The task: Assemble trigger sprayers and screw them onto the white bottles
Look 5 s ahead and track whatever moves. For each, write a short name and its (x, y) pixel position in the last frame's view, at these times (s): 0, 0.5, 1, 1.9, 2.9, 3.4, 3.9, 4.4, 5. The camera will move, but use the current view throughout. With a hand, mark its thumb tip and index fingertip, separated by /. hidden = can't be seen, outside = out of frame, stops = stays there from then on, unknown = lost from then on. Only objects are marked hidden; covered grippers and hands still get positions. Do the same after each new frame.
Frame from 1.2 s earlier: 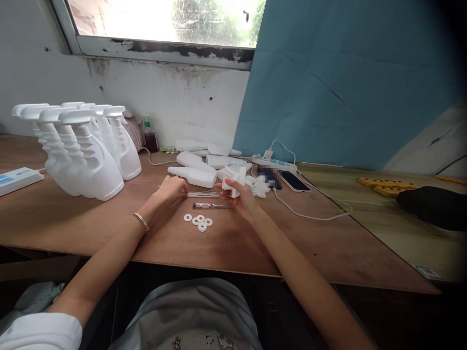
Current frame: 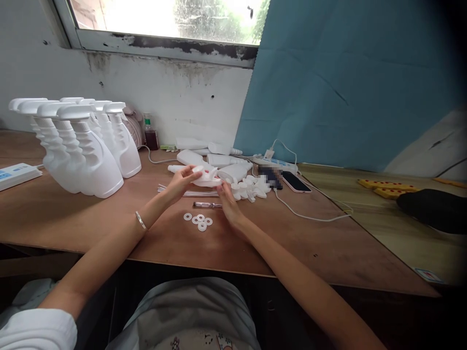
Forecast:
white trigger sprayer head: (205, 178) (192, 174) (198, 183) (197, 187) (196, 190) (196, 195) stops
small clear-handled screwdriver: (207, 205) (201, 208) (223, 198) (213, 203) (216, 204) (224, 197) (225, 197) (223, 194) (221, 195)
left hand: (201, 173)/(203, 172) (200, 178)/(194, 171) (207, 189)/(208, 180) (205, 191)/(201, 188) (203, 190)/(199, 188) (202, 195)/(198, 195) (201, 199)/(198, 199) (201, 198)/(197, 200) (205, 203)/(196, 203)
right hand: (217, 186)/(211, 179) (204, 208)/(202, 208) (216, 202)/(222, 199) (209, 204)/(209, 204) (213, 204)/(210, 208) (218, 195)/(219, 196) (219, 195)/(220, 196) (224, 191)/(228, 189) (220, 190)/(222, 190)

